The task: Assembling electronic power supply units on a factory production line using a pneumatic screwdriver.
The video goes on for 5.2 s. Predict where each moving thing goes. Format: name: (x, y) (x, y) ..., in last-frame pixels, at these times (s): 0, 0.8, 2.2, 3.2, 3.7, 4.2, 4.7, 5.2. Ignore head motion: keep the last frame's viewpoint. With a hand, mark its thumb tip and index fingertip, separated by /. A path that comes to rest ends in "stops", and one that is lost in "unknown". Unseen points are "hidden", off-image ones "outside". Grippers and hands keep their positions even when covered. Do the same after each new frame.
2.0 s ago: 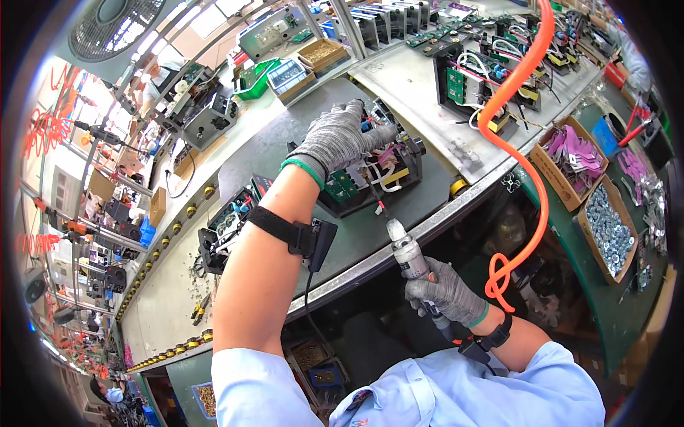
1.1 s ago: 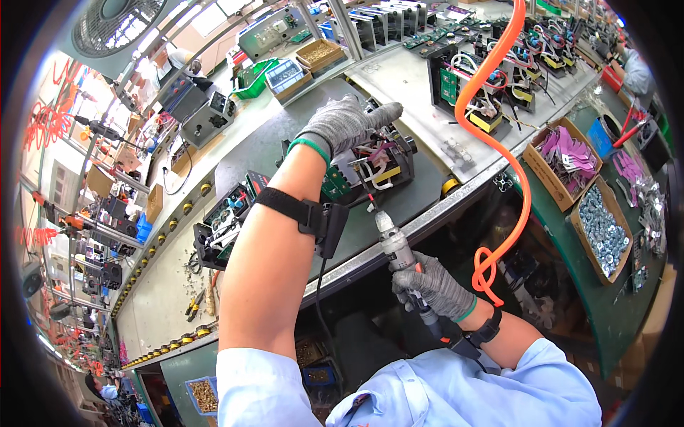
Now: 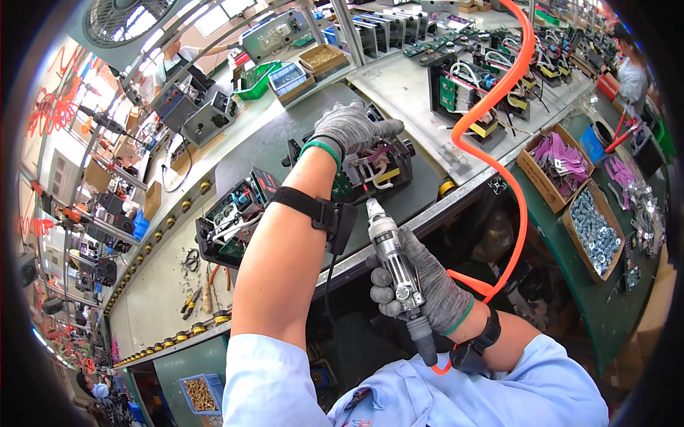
silver pneumatic screwdriver: (395, 267) (388, 274) (513, 202) hidden hidden hidden hidden hidden
pneumatic screwdriver with green collar: (109, 124) (109, 124) (109, 124) (109, 124) (109, 124) (109, 124) (121, 112) (128, 136)
black power supply unit with front panel: (358, 160) (350, 163) (360, 156) (357, 167) (352, 167) (325, 161) stops
left hand: (403, 131)/(359, 120) (378, 130)/(347, 111) (222, 293)/(217, 283) (204, 195)/(199, 184) (298, 206)/(306, 206) (236, 188)/(247, 179) (198, 320)/(207, 319) (212, 286)/(233, 287)
right hand: (410, 228)/(373, 260) (392, 227)/(364, 261) (513, 213)/(524, 206) (375, 135)/(379, 131) (405, 181)/(387, 143) (388, 197)/(401, 178) (132, 117)/(139, 103) (89, 130)/(96, 124)

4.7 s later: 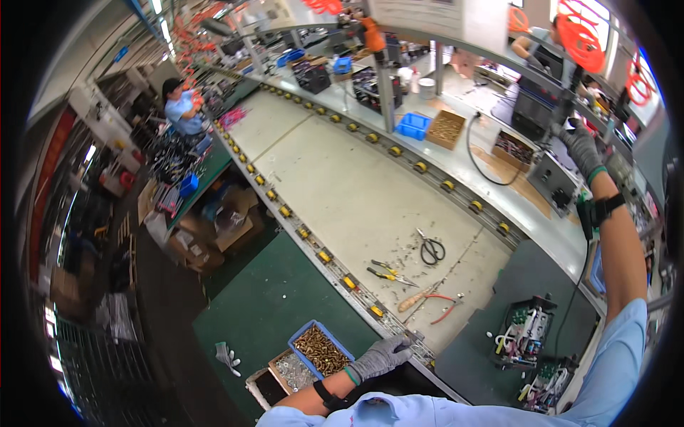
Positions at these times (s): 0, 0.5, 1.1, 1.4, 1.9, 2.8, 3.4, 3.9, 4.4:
pneumatic screwdriver with green collar: (563, 112) (558, 177) (532, 267) (525, 265) (527, 276) (598, 293) (563, 324) (564, 327) (573, 317)
black power supply unit with front panel: (524, 333) (524, 333) (518, 330) (513, 341) (508, 346) (526, 328) stops
left hand: (410, 354)/(408, 345) (451, 362)/(449, 361) (516, 354)/(513, 359) (510, 368)/(508, 363) (508, 376)/(508, 364) (503, 354)/(502, 359) (530, 411)/(529, 410) (528, 415)/(528, 410) (527, 404)/(522, 409)
right hand: (558, 129)/(567, 123) (540, 76)/(542, 77) (516, 257)/(523, 249) (509, 268)/(518, 262) (518, 280)/(528, 273) (586, 277)/(593, 264) (549, 330)/(559, 322) (553, 331)/(562, 325) (559, 318)/(567, 307)

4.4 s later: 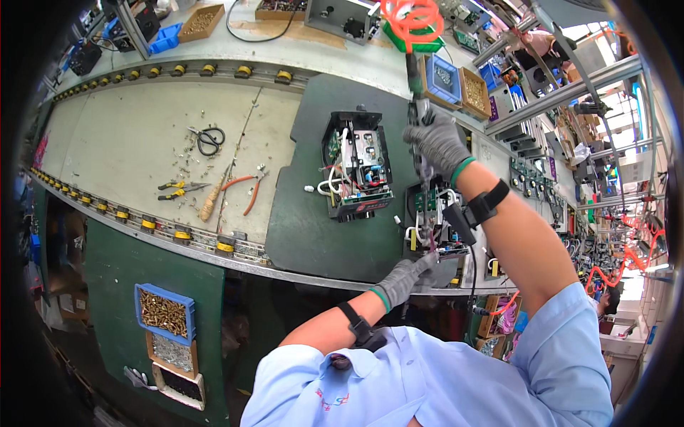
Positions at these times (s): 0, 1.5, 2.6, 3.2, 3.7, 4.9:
pneumatic screwdriver with green collar: (421, 123) hidden outside stops
black power supply unit with front panel: (357, 164) (357, 164) (343, 163) (328, 179) (321, 189) (292, 179)
left hand: (432, 257)/(432, 265) (294, 252)/(293, 247) (356, 192)/(350, 200) (316, 195)/(299, 197) (318, 213)/(284, 195) (415, 239)/(411, 240)
right hand: (402, 135)/(409, 119) (442, 174)/(450, 171) (452, 262)/(454, 250) (407, 254)/(401, 224) (347, 208)/(313, 175) (468, 180)/(454, 181)

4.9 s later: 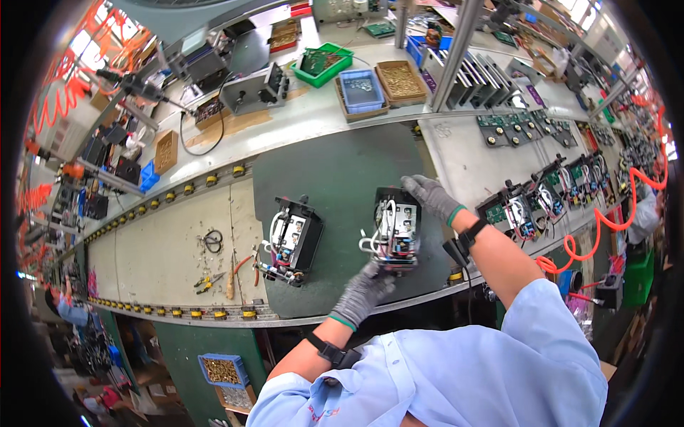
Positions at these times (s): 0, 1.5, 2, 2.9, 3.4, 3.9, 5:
black power supply unit with front panel: (397, 228) (385, 232) (381, 232) (391, 232) (391, 232) (391, 232) hidden
dark green conveyor pallet: (347, 219) (347, 219) (347, 219) (329, 224) (176, 260) (176, 260) hidden
left hand: (371, 262)/(379, 261) (361, 247)/(340, 223) (362, 247)/(336, 225) (258, 354)/(252, 345) (243, 354)/(237, 346) (271, 316)/(269, 304) (445, 225)/(443, 228)
right hand: (403, 184)/(403, 187) (388, 254)/(377, 212) (389, 253)/(383, 208) (412, 239)/(418, 238) (246, 289)/(247, 273) (346, 284)/(349, 276) (450, 405)/(450, 405)

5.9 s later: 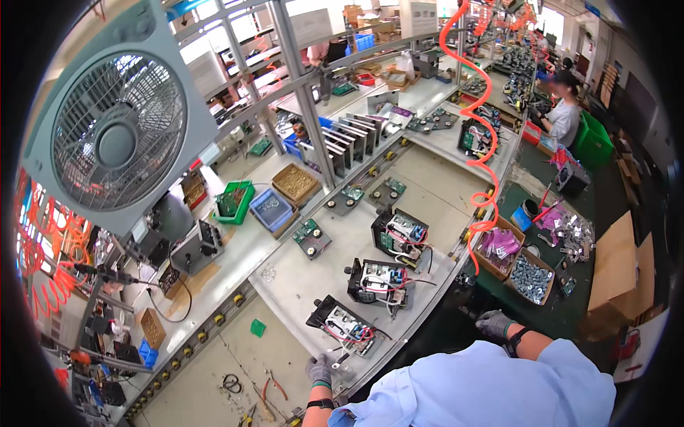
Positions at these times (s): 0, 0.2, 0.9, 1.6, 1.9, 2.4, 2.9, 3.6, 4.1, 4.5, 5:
light grey conveyor pallet: (342, 278) (333, 289) (320, 316) (325, 310) stops
open power supply chassis with red wires: (342, 326) (328, 341) (305, 372) (306, 361) stops
open power supply chassis with looped white wires: (379, 283) (363, 301) (344, 337) (341, 324) stops
open power supply chassis with red wires: (401, 235) (386, 255) (370, 283) (369, 275) stops
black panel with green circuit board: (311, 238) (299, 252) (283, 269) (288, 249) (264, 285) (262, 305) stops
black panel with green circuit board: (345, 200) (334, 213) (319, 227) (322, 208) (322, 208) (313, 231) (287, 262) (286, 274) stops
black panel with green circuit board: (388, 192) (388, 192) (388, 192) (410, 191) (396, 195) (371, 200) (321, 257) (319, 267) stops
left hand: (329, 349)/(324, 351) (322, 376)/(307, 374) (287, 398)/(277, 399) (312, 277)/(311, 261) (291, 304)/(278, 289) (310, 262)/(310, 263) (287, 283)/(279, 280) (302, 388)/(295, 386) (327, 395)/(325, 390) (419, 367)/(419, 366) (420, 361)/(422, 356)
right hand: (481, 325)/(482, 325) (468, 324)/(469, 323) (411, 236)/(414, 237) (426, 193)/(424, 196) (413, 197)/(413, 202) (388, 195)/(386, 197) (330, 238)/(329, 240) (345, 243)/(338, 233) (392, 397)/(380, 389) (410, 327)/(411, 323) (414, 318)/(412, 314)

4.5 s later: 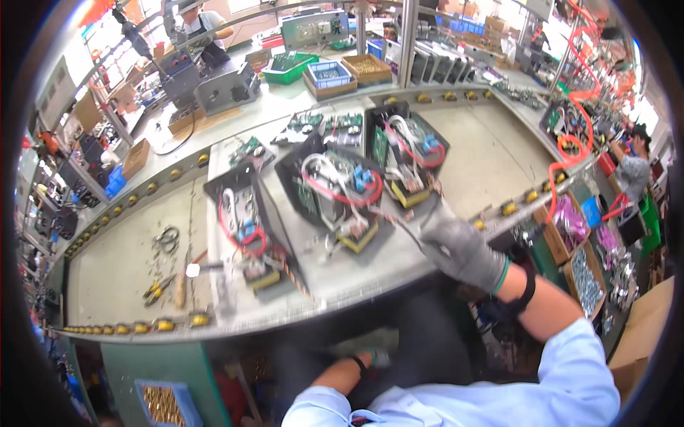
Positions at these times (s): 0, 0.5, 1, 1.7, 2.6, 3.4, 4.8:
left hand: (398, 348)/(398, 349) (403, 342)/(407, 338) (383, 313)/(377, 305) (331, 210)/(327, 223) (356, 243)/(333, 211) (344, 231)/(336, 217) (345, 230)/(335, 222)
right hand: (438, 248)/(442, 241) (441, 253)/(441, 243) (417, 235)/(424, 230) (420, 258)/(426, 254) (392, 223)/(391, 231) (364, 248)/(370, 242) (357, 262)/(354, 265)

